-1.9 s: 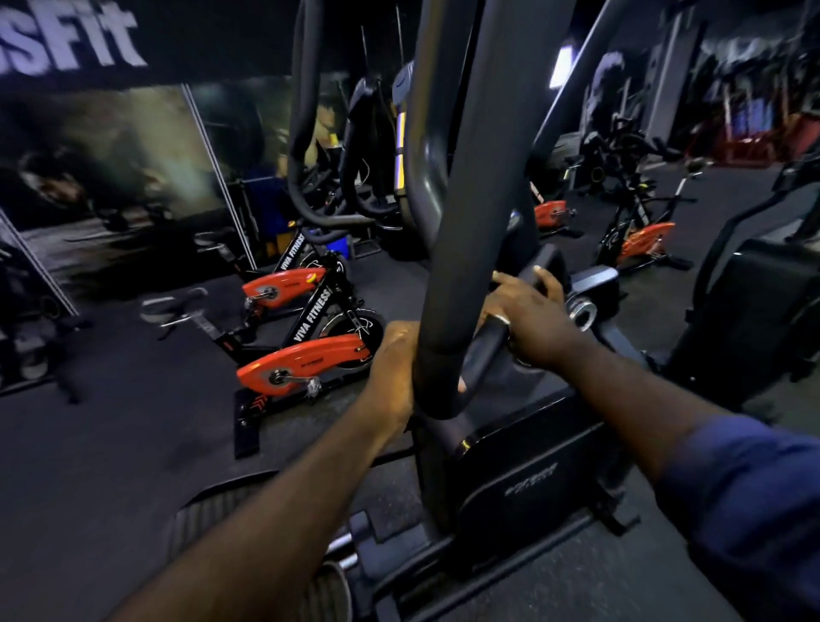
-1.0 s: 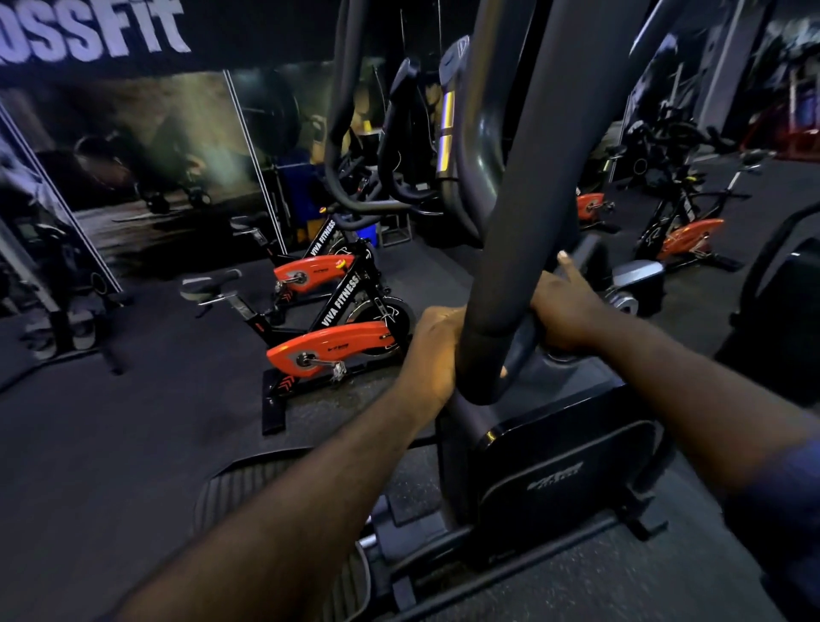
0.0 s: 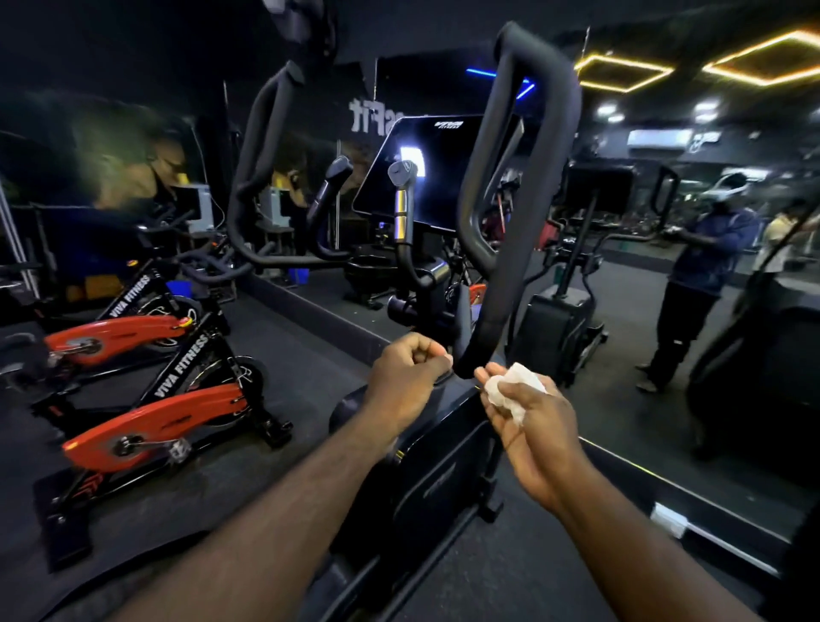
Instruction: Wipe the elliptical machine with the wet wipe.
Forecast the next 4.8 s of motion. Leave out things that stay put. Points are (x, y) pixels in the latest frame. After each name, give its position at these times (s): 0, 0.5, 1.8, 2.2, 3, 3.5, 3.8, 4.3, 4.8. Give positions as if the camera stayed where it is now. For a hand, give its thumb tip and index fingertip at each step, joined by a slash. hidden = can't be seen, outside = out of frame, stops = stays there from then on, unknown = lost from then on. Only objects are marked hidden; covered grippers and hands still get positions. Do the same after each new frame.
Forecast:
white wet wipe: (515, 389) (439, 376) (381, 251) (387, 196) (420, 166) (396, 165) (388, 167) (389, 176) (396, 165)
left hand: (453, 356)/(448, 358) (425, 386)/(422, 371) (382, 248)/(377, 241) (388, 182)/(393, 186) (357, 143)/(392, 172) (384, 159)/(377, 175) (386, 163)/(380, 164) stops
right hand: (499, 386)/(506, 369) (437, 374)/(435, 368) (398, 229)/(388, 230) (385, 176)/(392, 185) (382, 183)/(392, 156) (396, 176)/(397, 162) (389, 171)/(390, 155) (391, 161)/(389, 169) (397, 166)/(398, 166)

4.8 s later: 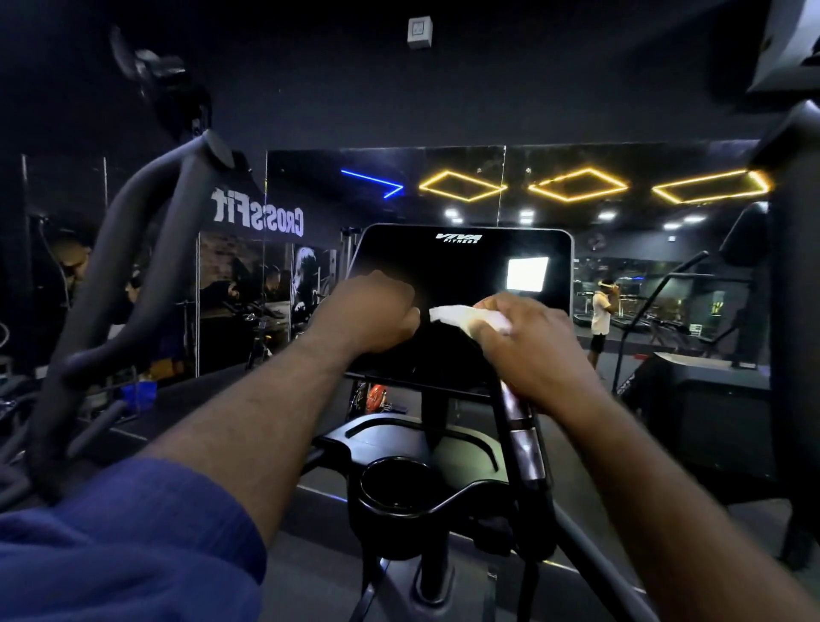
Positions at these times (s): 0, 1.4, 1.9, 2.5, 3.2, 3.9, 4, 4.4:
white wet wipe: (470, 318) (505, 410) (495, 420) (530, 444) (541, 361) (531, 467) (530, 490) (547, 530)
left hand: (416, 305)/(396, 310) (465, 296)/(449, 333) (454, 276)/(449, 320) (459, 280)/(457, 324) (517, 313)/(507, 337) (517, 311)/(504, 330) (520, 310)/(504, 321) (522, 314)/(459, 310)
right hand: (480, 322)/(470, 317) (522, 452)/(530, 387) (518, 470)/(540, 380) (502, 446)/(516, 459) (542, 348)/(486, 380) (485, 467)/(499, 474) (494, 483)/(508, 493) (494, 514)/(500, 489)

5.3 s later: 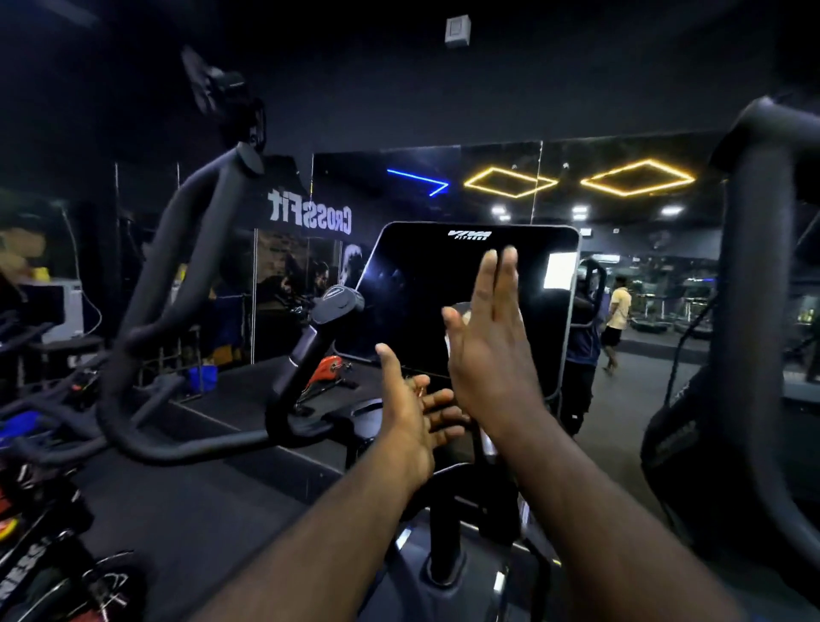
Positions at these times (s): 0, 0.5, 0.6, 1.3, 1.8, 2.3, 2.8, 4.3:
white wet wipe: (459, 328) (465, 330) (477, 338) (513, 524) outside hidden hidden hidden
left hand: (384, 342)/(439, 378) (418, 357)/(473, 394) (423, 361)/(478, 394) (435, 454)/(460, 498) (535, 614)/outside unknown
right hand: (451, 313)/(489, 260) (466, 280)/(462, 277) (483, 284)/(459, 303) (530, 465)/(501, 472) (554, 560)/(507, 601) unknown

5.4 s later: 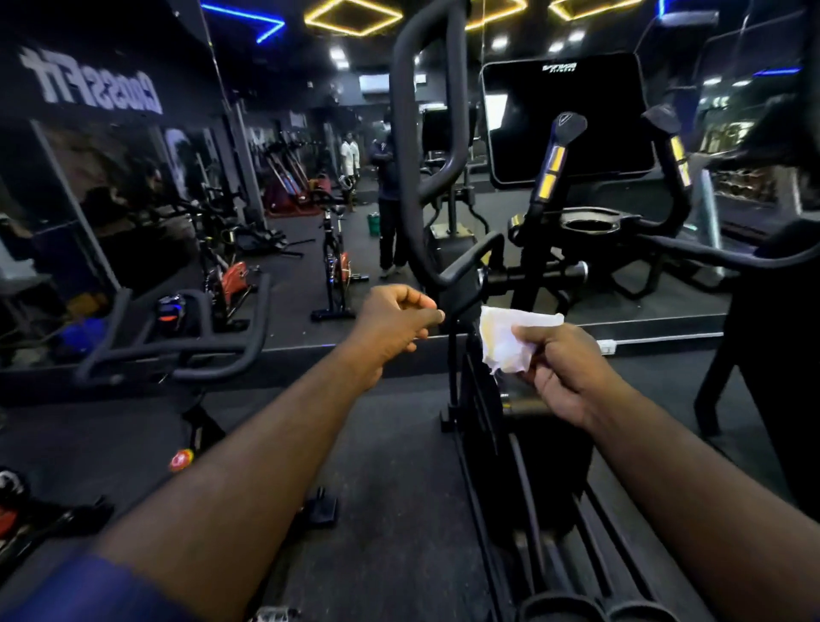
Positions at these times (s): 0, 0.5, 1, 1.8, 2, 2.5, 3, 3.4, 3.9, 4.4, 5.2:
white wet wipe: (512, 337) (481, 111) outside outside outside outside outside outside (439, 32) (398, 25) (398, 61)
left hand: (439, 320)/(431, 316) (414, 90)/(410, 83) outside/(423, 22) (418, 0)/(423, 22) (418, 0)/(423, 25) (418, 2)/(423, 28) (420, 3)/(424, 27) (415, 1)/(420, 26) (393, 33)/(412, 65) (389, 71)/(418, 97) (356, 16)/(389, 51)
right hand: (513, 339)/(508, 328) (480, 111)/(478, 103) outside outside outside/(443, 6) outside outside outside (439, 53)/(420, 14) (410, 37)/(395, 3) (402, 92)/(380, 78)

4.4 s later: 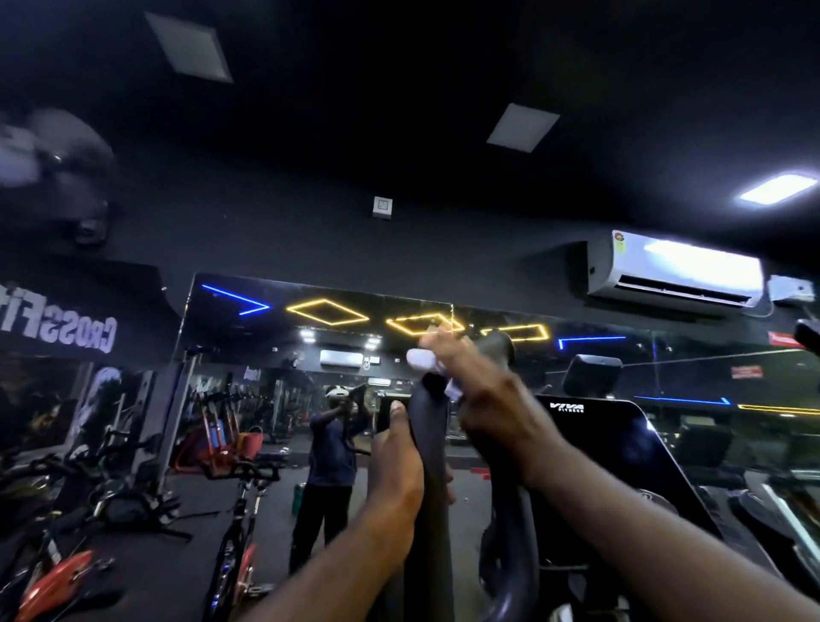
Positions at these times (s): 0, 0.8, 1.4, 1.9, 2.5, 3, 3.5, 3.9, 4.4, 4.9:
white wet wipe: (432, 364) (419, 402) (453, 393) (461, 388) (440, 475) (420, 494) (462, 449) (451, 509) (437, 480) (442, 498)
left hand: (400, 408)/(436, 445) (365, 339)/(399, 380) (388, 357)/(419, 398) (426, 358)/(426, 384) (429, 369)/(424, 381) (426, 370)/(421, 387) (427, 376)/(425, 393) (421, 388)/(420, 400) (417, 405)/(417, 415) (411, 400)/(420, 419)
right hand: (450, 382)/(428, 339) (420, 444)/(388, 418) (464, 427)/(437, 390) (461, 396)/(464, 363) (447, 543)/(408, 496) (433, 577)/(401, 547) (477, 445)/(460, 421) (453, 586)/(435, 509) (440, 587)/(401, 539) (427, 615)/(407, 552)

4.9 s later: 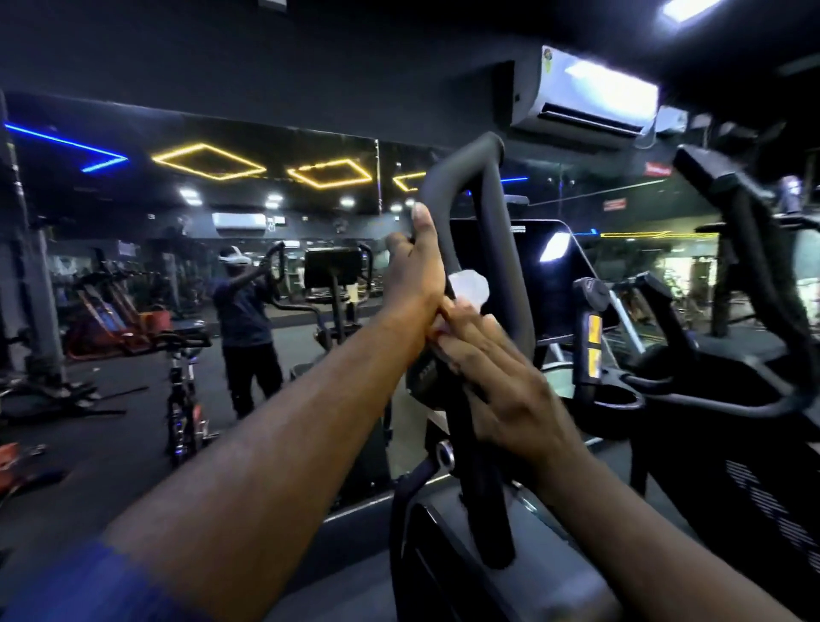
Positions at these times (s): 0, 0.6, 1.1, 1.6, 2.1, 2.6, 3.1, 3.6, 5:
white wet wipe: (468, 290) (512, 450) (479, 532) (536, 324) (498, 359) (530, 367) (533, 359) (522, 291) (508, 193)
left hand: (424, 205)/(420, 232) (470, 267)/(440, 255) (466, 267)/(438, 257) (466, 270)/(437, 277) (463, 269)/(443, 277) (467, 268)/(445, 274) (466, 270)/(451, 274) (463, 265)/(436, 274) (426, 187)/(425, 205)
right hand: (464, 377)/(441, 337) (518, 524)/(484, 476) (516, 565)/(473, 540) (550, 376)/(527, 345) (529, 404)/(493, 371) (525, 419)/(523, 371) (539, 358)/(518, 337) (521, 331)/(510, 296) (512, 194)/(496, 174)

